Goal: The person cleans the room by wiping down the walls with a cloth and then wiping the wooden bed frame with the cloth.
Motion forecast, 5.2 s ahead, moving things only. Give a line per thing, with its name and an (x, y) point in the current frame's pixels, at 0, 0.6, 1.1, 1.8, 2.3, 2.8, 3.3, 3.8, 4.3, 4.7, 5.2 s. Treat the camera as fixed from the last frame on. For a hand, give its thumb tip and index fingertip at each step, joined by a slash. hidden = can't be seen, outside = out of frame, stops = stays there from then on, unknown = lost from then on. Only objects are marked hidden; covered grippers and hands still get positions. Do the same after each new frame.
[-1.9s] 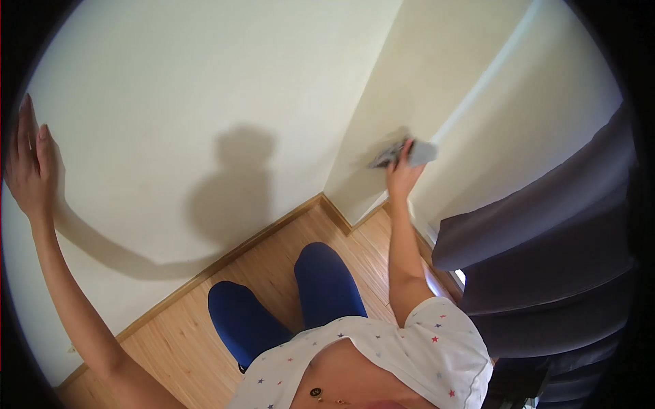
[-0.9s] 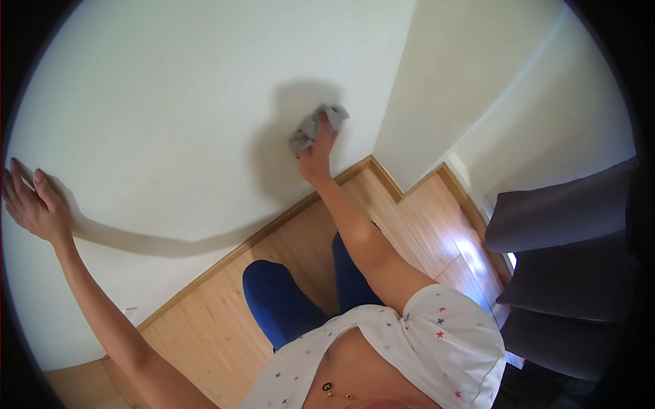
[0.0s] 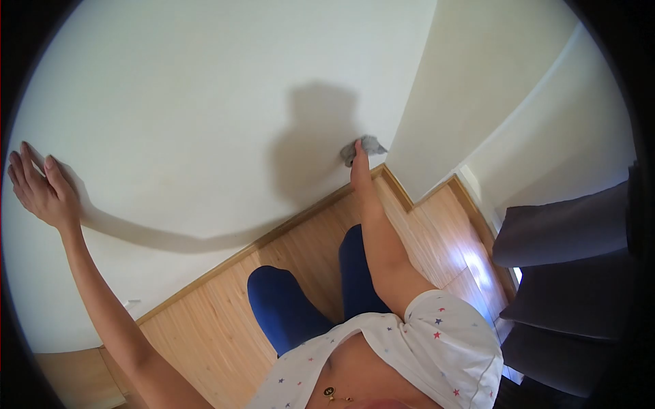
gray cleaning cloth: (363, 148) (379, 127) (343, 100) (286, 109) (172, 154) (346, 58) (352, 61) (181, 89) (129, 109) hidden (62, 81)
right hand: (355, 139)/(355, 137) (371, 124)/(386, 115) (321, 119)/(339, 90) (283, 138)/(281, 102) (197, 177)/(168, 167) (315, 74)/(343, 48) (330, 85)/(344, 55) (196, 126)/(177, 101) (148, 139)/(122, 128) unknown

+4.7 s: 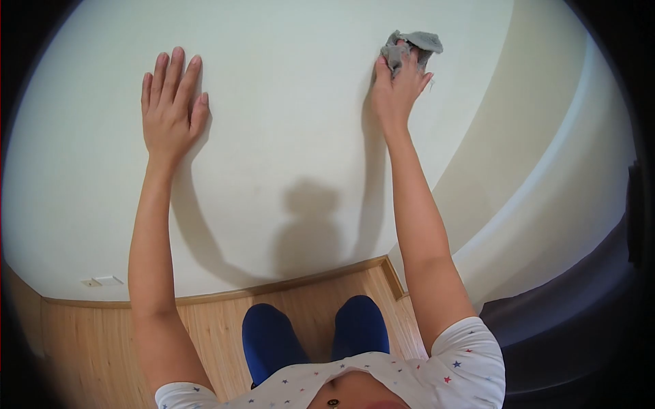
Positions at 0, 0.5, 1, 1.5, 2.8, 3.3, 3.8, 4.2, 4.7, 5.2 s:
gray cleaning cloth: (409, 49) (282, 79) (242, 219) (229, 187) (344, 191) (330, 237) (329, 243) (335, 239) (332, 243) (324, 252)
right hand: (374, 68)/(389, 44) (308, 93)/(277, 77) (256, 223)/(240, 219) (245, 204)/(227, 196) (325, 203)/(338, 184) (316, 253)/(328, 233) (316, 258)/(329, 239) (321, 254)/(334, 234) (321, 256)/(334, 237) (315, 262)/(327, 246)

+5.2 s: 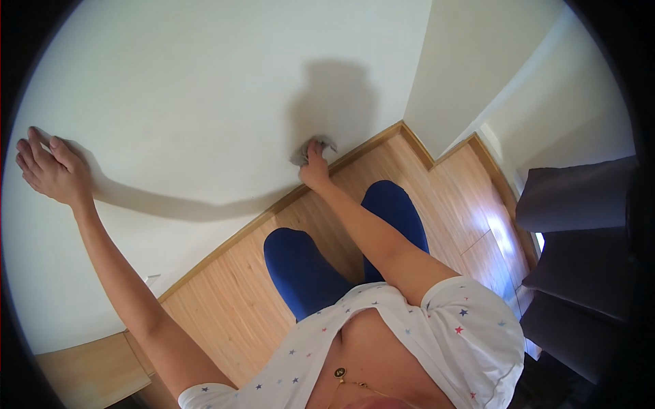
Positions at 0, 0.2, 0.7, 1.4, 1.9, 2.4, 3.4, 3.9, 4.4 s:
gray cleaning cloth: (313, 148) (308, 136) (340, 134) (347, 126) (369, 117) (366, 114) (388, 49) (287, 85) (83, 239)
left hand: (52, 138)/(34, 122) (53, 141)/(35, 128) (54, 139)/(35, 125) (53, 139)/(34, 126) (55, 139)/(35, 124) (56, 138)/(36, 124) (53, 139)/(36, 125) (135, 146)/(113, 119) (81, 242)/(69, 250)
right hand: (307, 164)/(315, 139) (299, 154)/(311, 126) (327, 149)/(343, 125) (339, 135)/(355, 113) (363, 123)/(375, 106) (361, 121)/(370, 100) (378, 66)/(384, 40) (298, 78)/(301, 56) unknown

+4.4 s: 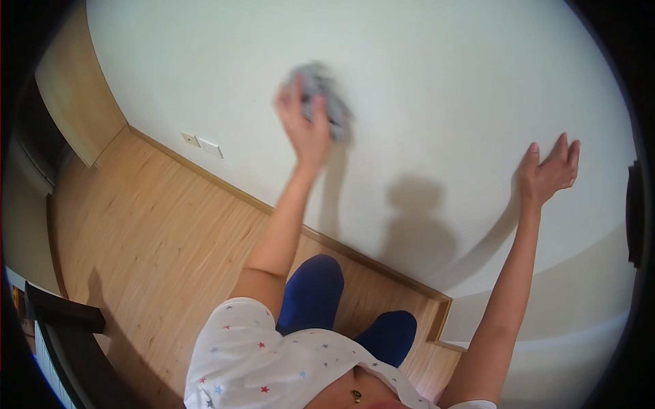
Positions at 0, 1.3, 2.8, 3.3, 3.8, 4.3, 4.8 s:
gray cleaning cloth: (321, 99) (255, 123) (332, 171) (311, 167) (292, 162) (305, 158) (353, 164)
left hand: (318, 97)/(299, 77) (254, 129)/(252, 112) (339, 169)/(311, 159) (321, 160)/(294, 160) (288, 150)/(273, 159) (306, 152)/(288, 150) (375, 171)/(338, 149)

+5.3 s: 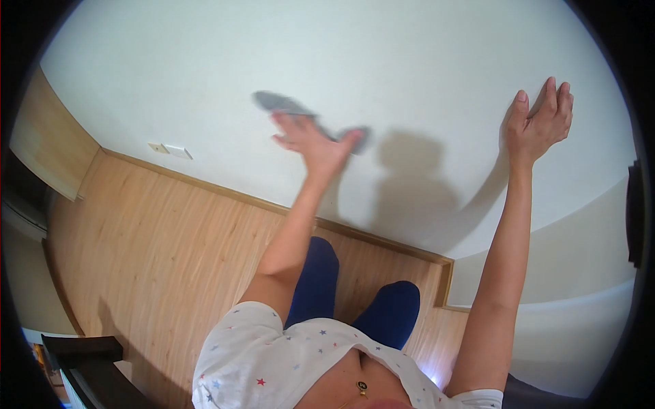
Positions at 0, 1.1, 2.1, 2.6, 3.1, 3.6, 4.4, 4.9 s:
gray cleaning cloth: (312, 121) (326, 108) (299, 78) (406, 89) (234, 55) (206, 48) (197, 5) outside
left hand: (356, 131)/(297, 110) (342, 110)/(308, 88) (305, 81)/(276, 57) (421, 120)/(395, 65) (240, 36)/(204, 52) (192, 40)/(176, 44) outside/(166, 0) outside

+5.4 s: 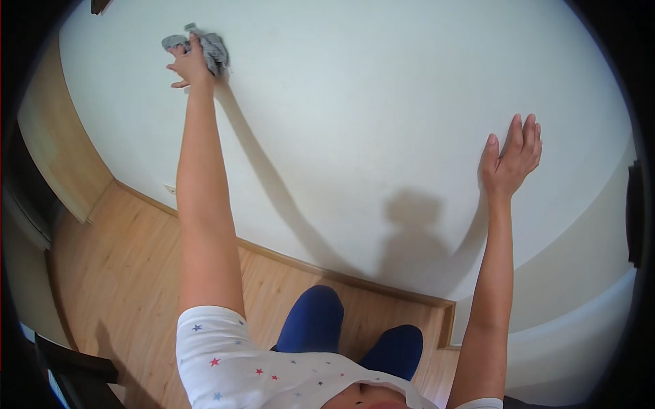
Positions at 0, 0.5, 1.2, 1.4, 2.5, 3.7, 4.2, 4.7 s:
gray cleaning cloth: (202, 50) (216, 40) (444, 107) (337, 40) (265, 175) (266, 215) (297, 250) (333, 230)
left hand: (197, 30)/(182, 42) (218, 18)/(186, 23) (444, 116)/(468, 94) (357, 32)/outside (265, 168)/(245, 164) (263, 215)/(249, 203) (283, 237)/(290, 235) (341, 243)/(325, 223)

